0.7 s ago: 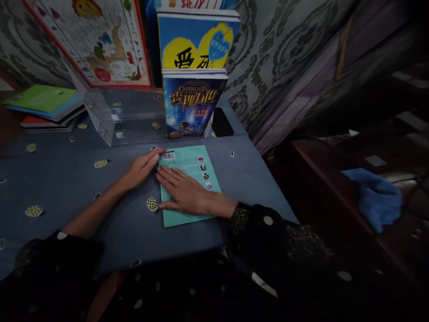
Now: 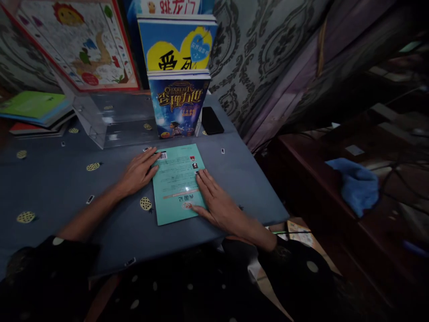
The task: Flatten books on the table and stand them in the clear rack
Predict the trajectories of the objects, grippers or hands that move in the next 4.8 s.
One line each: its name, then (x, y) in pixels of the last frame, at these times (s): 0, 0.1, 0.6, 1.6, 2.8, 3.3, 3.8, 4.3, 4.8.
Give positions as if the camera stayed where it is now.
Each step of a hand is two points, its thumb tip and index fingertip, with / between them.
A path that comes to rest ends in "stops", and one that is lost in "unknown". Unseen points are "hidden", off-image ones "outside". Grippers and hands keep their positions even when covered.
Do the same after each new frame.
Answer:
teal Journey to the West book: (179, 182) (181, 187) (187, 219) (196, 158) (200, 167) stops
left hand: (158, 167)/(161, 153) (159, 169)/(162, 156) (165, 188)/(170, 173) (169, 177)/(171, 179) (169, 153)/(171, 144) (169, 153)/(171, 143) (182, 157)/(183, 143) (207, 155)/(209, 141) (211, 160)/(215, 151)
right hand: (191, 208)/(198, 174) (194, 223)/(202, 184) (218, 245)/(202, 231) (215, 155)/(219, 168) (166, 161)/(164, 141) (196, 151)/(192, 138) (210, 132)/(200, 130) (213, 129)/(200, 131) (210, 131)/(199, 132)

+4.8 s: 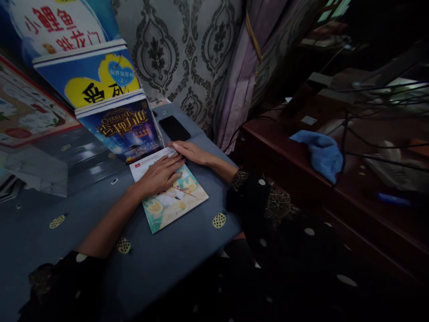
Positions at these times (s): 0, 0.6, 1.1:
left hand: (181, 173)/(185, 161) (192, 193)/(200, 183) (198, 211)/(210, 199)

